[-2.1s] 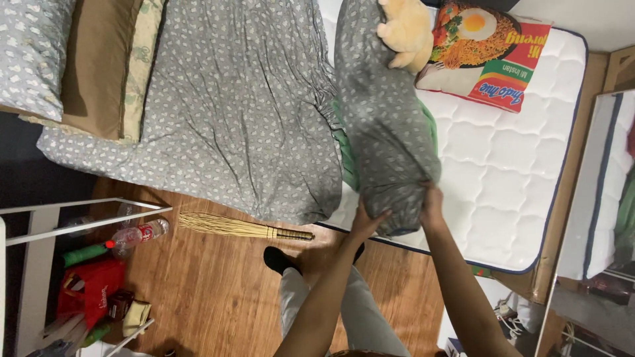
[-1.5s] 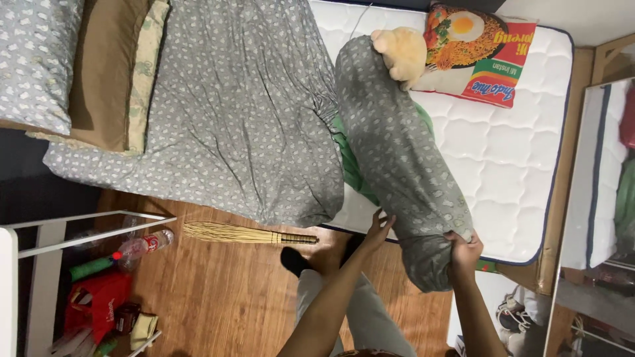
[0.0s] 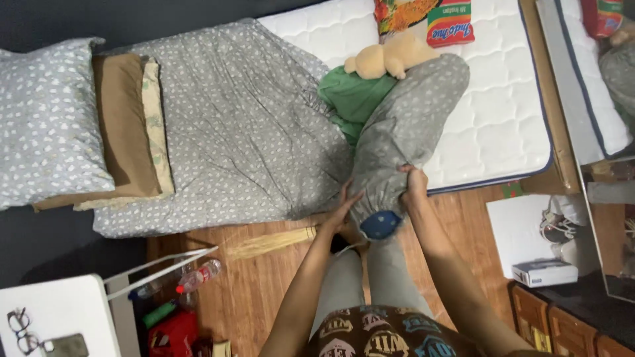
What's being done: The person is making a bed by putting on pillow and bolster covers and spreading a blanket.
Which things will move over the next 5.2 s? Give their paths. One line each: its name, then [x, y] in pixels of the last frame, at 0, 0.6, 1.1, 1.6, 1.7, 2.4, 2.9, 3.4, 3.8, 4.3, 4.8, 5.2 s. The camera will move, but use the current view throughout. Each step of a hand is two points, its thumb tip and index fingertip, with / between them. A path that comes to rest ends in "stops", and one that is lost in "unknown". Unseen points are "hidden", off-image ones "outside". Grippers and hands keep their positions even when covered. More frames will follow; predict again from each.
grey patterned bolster: [405, 139] [398, 126] [405, 110] [402, 120] [398, 114] [399, 118] [398, 123] [398, 124] [391, 128] [381, 134] [356, 146] [340, 141]
left hand: [361, 187]/[352, 175] [367, 162]/[341, 141] [373, 124]/[345, 107] [375, 130]/[347, 116] [375, 124]/[342, 109] [369, 136]/[368, 133] [358, 143]/[364, 145] [325, 172]/[340, 186] [336, 175]/[350, 190] [335, 202]/[302, 196] [308, 185]/[295, 186] [290, 187]/[280, 182]
right hand: [405, 165]/[404, 160] [405, 107]/[411, 96] [395, 113]/[409, 87] [405, 121]/[399, 109] [408, 102]/[403, 92] [386, 147]/[374, 126] [356, 155]/[350, 140] [356, 160]/[349, 146] [354, 165]/[346, 145] [338, 167]/[327, 150] [322, 170]/[316, 156] [406, 131]/[394, 146]

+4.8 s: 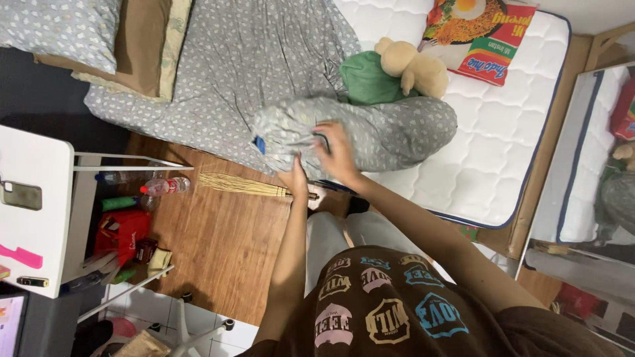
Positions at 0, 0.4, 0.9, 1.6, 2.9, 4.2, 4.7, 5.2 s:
grey patterned bolster: [357, 137] [345, 127] [363, 115] [331, 122] [363, 142] [365, 152] [356, 157] [342, 151]
left hand: [299, 154]/[287, 150] [280, 147]/[274, 139] [233, 155]/[242, 147] [323, 117]/[278, 81] [350, 140]/[343, 123] [365, 142]/[362, 132] [371, 160]/[351, 139] [343, 138]/[329, 128]
right hand: [316, 144]/[316, 129] [409, 145]/[393, 154] [410, 126]/[407, 112] [351, 166]/[352, 147] [354, 141]/[342, 130] [370, 118]/[372, 125] [359, 122]/[365, 130] [392, 123]/[387, 126]

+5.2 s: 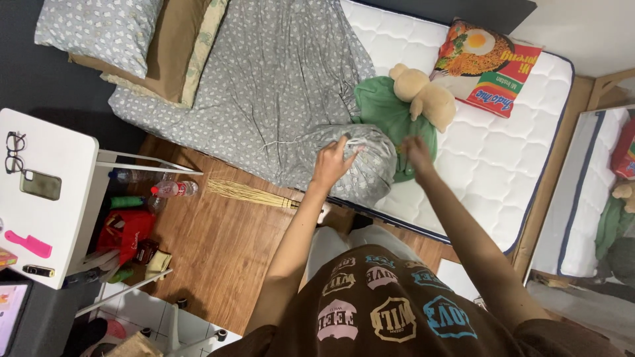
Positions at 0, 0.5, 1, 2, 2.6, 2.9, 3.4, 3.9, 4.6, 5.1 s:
grey patterned bolster: [355, 164] [344, 159] [287, 122] [289, 74] [342, 79] stops
grey patterned bed sheet: [273, 94] [273, 94] [273, 94] [273, 94] [273, 94] [247, 86] [261, 86] [283, 75] [290, 87] [299, 76]
green garment: [397, 121] [397, 121] [397, 121] [397, 121] [397, 121] [378, 120] [400, 126] [439, 112] [437, 121] [439, 125]
left hand: [359, 150]/[347, 139] [354, 153]/[339, 143] [193, 158]/[197, 156] [229, 139]/[227, 151] [282, 162]/[261, 166] [332, 175]/[312, 164] [354, 166]/[345, 151] [386, 170]/[380, 159] [305, 181]/[297, 193] [313, 187]/[314, 192]
right hand: [407, 140]/[402, 142] [385, 157]/[364, 154] [348, 103]/[342, 97] [298, 97]/[319, 75] [356, 141]/[357, 128] [354, 103]/[359, 88] [378, 86]/[395, 78] [459, 51]/[480, 28] [412, 94]/[416, 93] [429, 79]/[436, 76]

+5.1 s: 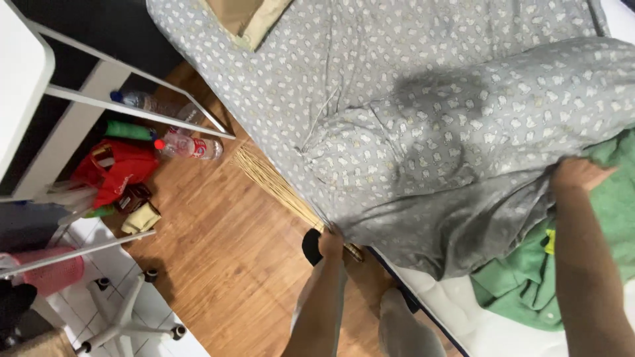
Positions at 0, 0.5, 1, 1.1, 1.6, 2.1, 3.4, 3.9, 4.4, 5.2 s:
grey patterned bolster: [471, 121] [471, 121] [470, 132] [466, 129] [386, 149] [387, 150] [349, 63] [309, 30] [308, 45] [318, 56]
grey patterned bed sheet: [382, 74] [375, 66] [315, 56] stops
green garment: [556, 243] [583, 223] [417, 168] stops
left hand: [333, 222]/[330, 228] [318, 206]/[307, 206] [334, 165]/[314, 166] [322, 164]/[307, 161] [255, 187]/[251, 179] [245, 180]/[255, 184] [200, 155]/[210, 153] [252, 125]/[240, 132] [241, 98]/[248, 102] [238, 108]/[249, 115]
right hand: [567, 166]/[577, 165] [557, 168]/[565, 164] [460, 171]/[435, 174] [462, 170]/[443, 173] [444, 157]/[459, 179] [466, 150]/[454, 156] [450, 31]/[459, 20] [309, 44]/[347, 44] [289, 77]/[324, 98] [256, 115]/[272, 130]

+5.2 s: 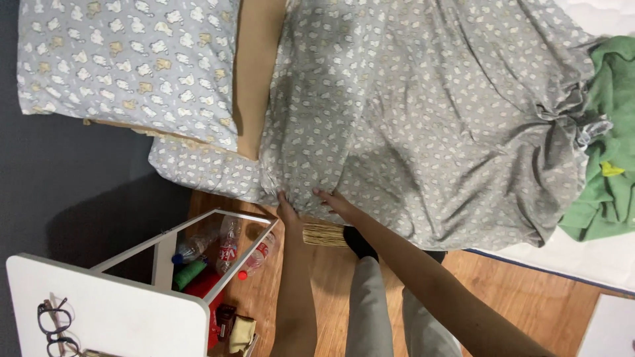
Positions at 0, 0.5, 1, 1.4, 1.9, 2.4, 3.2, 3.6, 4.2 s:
grey patterned bolster: [322, 99] [309, 104] [275, 106] stops
grey patterned bed sheet: [432, 119] [432, 119] [432, 119] [486, 133] [554, 137] [585, 143] [585, 112] [615, 99] [495, 118]
left hand: [280, 190]/[288, 188] [279, 188]/[286, 186] [339, 188]/[338, 183] [439, 190]/[431, 186] [517, 219]/[486, 207] [518, 211]/[512, 206] [479, 214]/[476, 208] [493, 211]/[488, 207] [501, 216]/[492, 209]
right hand: [315, 189]/[324, 189] [330, 203]/[332, 200] [401, 191]/[403, 187] [503, 180]/[524, 176] [533, 188]/[523, 181] [580, 198]/[548, 187] outside outside [555, 202]/[570, 178]

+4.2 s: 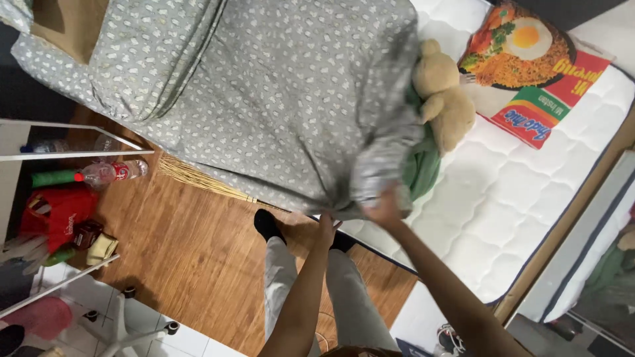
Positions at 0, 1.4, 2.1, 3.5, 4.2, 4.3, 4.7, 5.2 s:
grey patterned bed sheet: [278, 104] [285, 111] [302, 121] [300, 47] [280, 44] [279, 43] [268, 48] [266, 56]
green garment: [424, 164] [437, 119] hidden [317, 47] stops
beige plush toy: [443, 96] [443, 96] [443, 96] [443, 96] [454, 22] [455, 22] [432, 65] [427, 133]
left hand: [331, 208]/[333, 202] [385, 190]/[379, 201] [474, 275]/[479, 243] [308, 164]/[311, 166] [317, 182]/[304, 179] [319, 181]/[304, 177] [329, 188]/[312, 181] [357, 172]/[355, 170]
right hand: [368, 206]/[384, 188] [466, 151]/[459, 145] unknown

